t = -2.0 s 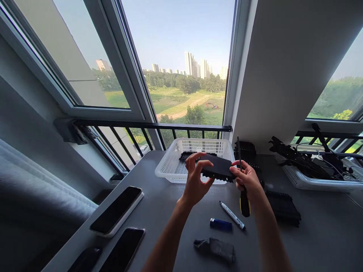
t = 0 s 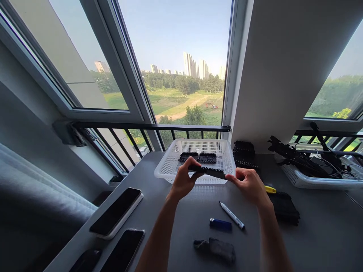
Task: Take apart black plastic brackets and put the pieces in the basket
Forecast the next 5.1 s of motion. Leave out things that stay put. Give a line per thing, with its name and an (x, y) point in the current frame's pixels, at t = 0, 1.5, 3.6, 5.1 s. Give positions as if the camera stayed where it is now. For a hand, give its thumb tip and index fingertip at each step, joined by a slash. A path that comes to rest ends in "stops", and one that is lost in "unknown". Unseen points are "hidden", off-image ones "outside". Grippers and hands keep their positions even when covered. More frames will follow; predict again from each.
black plastic bracket plate: (208, 172) (198, 181) (196, 170) (200, 171)
metal file with yellow and black handle: (244, 181) (256, 232) (255, 237) (255, 237)
dark grey cloth: (216, 249) (216, 249) hidden (224, 175)
left hand: (204, 173)/(200, 168) (190, 183)/(190, 187) (184, 156)/(200, 154) (192, 157)/(206, 158)
right hand: (226, 176)/(239, 185) (246, 216)/(244, 212) unknown

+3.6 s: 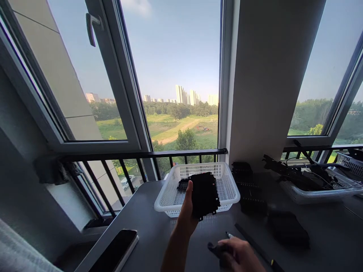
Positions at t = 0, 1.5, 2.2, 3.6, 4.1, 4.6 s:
black plastic bracket plate: (204, 195) (208, 196) (215, 200) (211, 195) (217, 200) (203, 192)
dark grey cloth: hidden (233, 197) (233, 197) (229, 203) (234, 196) (236, 206)
left hand: (193, 182)/(206, 179) (200, 182)/(212, 182) (206, 186)/(216, 186) (201, 182)/(213, 181) (206, 184)/(217, 184) (193, 180)/(205, 178)

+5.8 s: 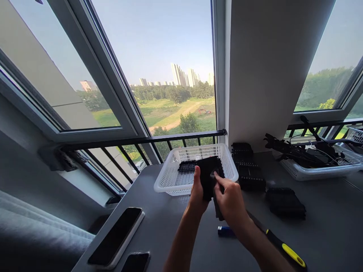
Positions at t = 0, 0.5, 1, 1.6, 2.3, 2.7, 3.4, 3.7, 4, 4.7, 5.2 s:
black plastic bracket plate: (210, 176) (206, 176) (213, 181) (213, 178) (205, 176) (203, 176) (225, 180) (215, 176) (206, 176) (221, 178) (203, 176)
dark grey cloth: (217, 196) (218, 207) (222, 186) (217, 199) (214, 203) (217, 213) (221, 195) (214, 197) (218, 217) (216, 195) (224, 197)
left hand: (200, 167)/(213, 163) (194, 164)/(205, 160) (204, 169)/(216, 166) (201, 167)/(216, 164) (192, 165)/(208, 160) (189, 165)/(201, 159) (212, 170)/(227, 168) (201, 167)/(216, 162) (193, 164)/(206, 157) (210, 169)/(221, 167) (196, 163)/(208, 159)
right hand: (218, 182)/(212, 172) (217, 195)/(211, 198) (223, 177)/(218, 166) (218, 189)/(211, 176) (214, 193)/(205, 180) (216, 199)/(204, 196) (224, 182)/(215, 169) (217, 191)/(207, 180) (215, 200)/(204, 206) (215, 187)/(206, 174) (222, 186)/(210, 180)

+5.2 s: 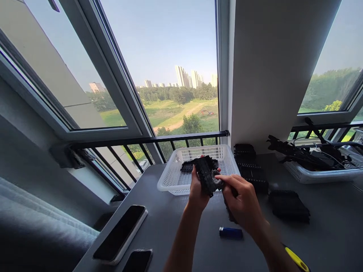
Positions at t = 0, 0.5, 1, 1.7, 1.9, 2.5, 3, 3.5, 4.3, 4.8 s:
black plastic bracket plate: (205, 176) (209, 175) (213, 181) (205, 177) (213, 181) (208, 177) (221, 186) (211, 178) (214, 180) (226, 191)
dark grey cloth: (226, 196) (224, 187) (228, 177) (232, 190) (238, 178) (219, 190) (230, 173) (218, 199) (215, 199) (225, 177)
left hand: (198, 163)/(210, 159) (209, 170)/(208, 162) (215, 172)/(211, 164) (206, 167)/(204, 165) (211, 168)/(210, 165) (207, 166)/(207, 166) (220, 171)/(221, 169) (206, 166)/(208, 166) (200, 166)/(210, 164) (219, 170)/(229, 171)
right hand: (224, 186)/(212, 179) (225, 175)/(216, 168) (231, 175)/(222, 163) (233, 189)/(222, 190) (237, 172)/(229, 163) (223, 191)/(212, 193) (232, 172)/(225, 165) (222, 196)/(211, 196) (218, 198)/(208, 201) (229, 173)/(221, 167)

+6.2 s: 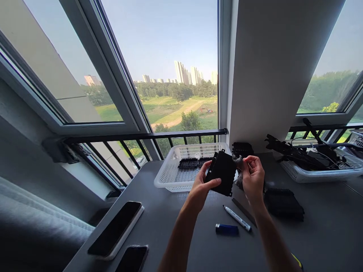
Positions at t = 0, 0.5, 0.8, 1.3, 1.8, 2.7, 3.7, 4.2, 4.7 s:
black plastic bracket plate: (221, 173) (224, 180) (222, 177) (223, 180) (211, 174) (198, 164) (215, 169) (211, 166) (213, 166)
dark grey cloth: (239, 169) (236, 166) (233, 164) (238, 169) (229, 180) (222, 210) (209, 240) stops
white marker pen: (237, 218) (237, 218) (237, 218) (237, 218) (237, 218) (237, 218) (237, 218) (235, 207) (245, 167)
left hand: (222, 180)/(214, 161) (224, 182)/(223, 170) (226, 177)/(221, 167) (230, 179)/(224, 171) (214, 169)/(210, 161) (205, 169)/(198, 169) (213, 172)/(212, 170) (210, 170)/(207, 167) (210, 170)/(208, 167)
right hand: (242, 160)/(244, 162) (240, 161)/(240, 159) (234, 164)/(232, 161) (237, 165)/(233, 160) (230, 178)/(220, 174) (223, 205)/(210, 207) (226, 181)/(226, 177) (234, 209)/(231, 207) (240, 167)/(236, 165)

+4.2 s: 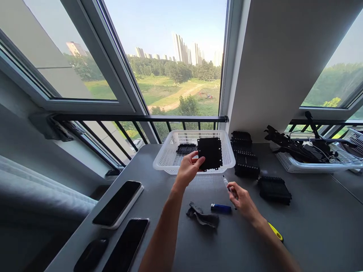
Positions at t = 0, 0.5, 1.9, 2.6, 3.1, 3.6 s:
black plastic bracket plate: (210, 153) (211, 153) (212, 154) (217, 160) (218, 162) (218, 165)
white marker pen: (230, 191) (248, 156) (227, 164) (235, 159) (252, 163) (238, 192)
left hand: (209, 157)/(206, 154) (209, 157)/(206, 153) (210, 157)/(206, 154) (215, 162)/(212, 159) (214, 164)/(212, 160) (213, 164)/(214, 163)
right hand: (228, 193)/(226, 191) (240, 156)/(235, 154) (219, 164)/(220, 163) (228, 157)/(229, 155) (244, 160)/(244, 155) (240, 203)/(229, 192)

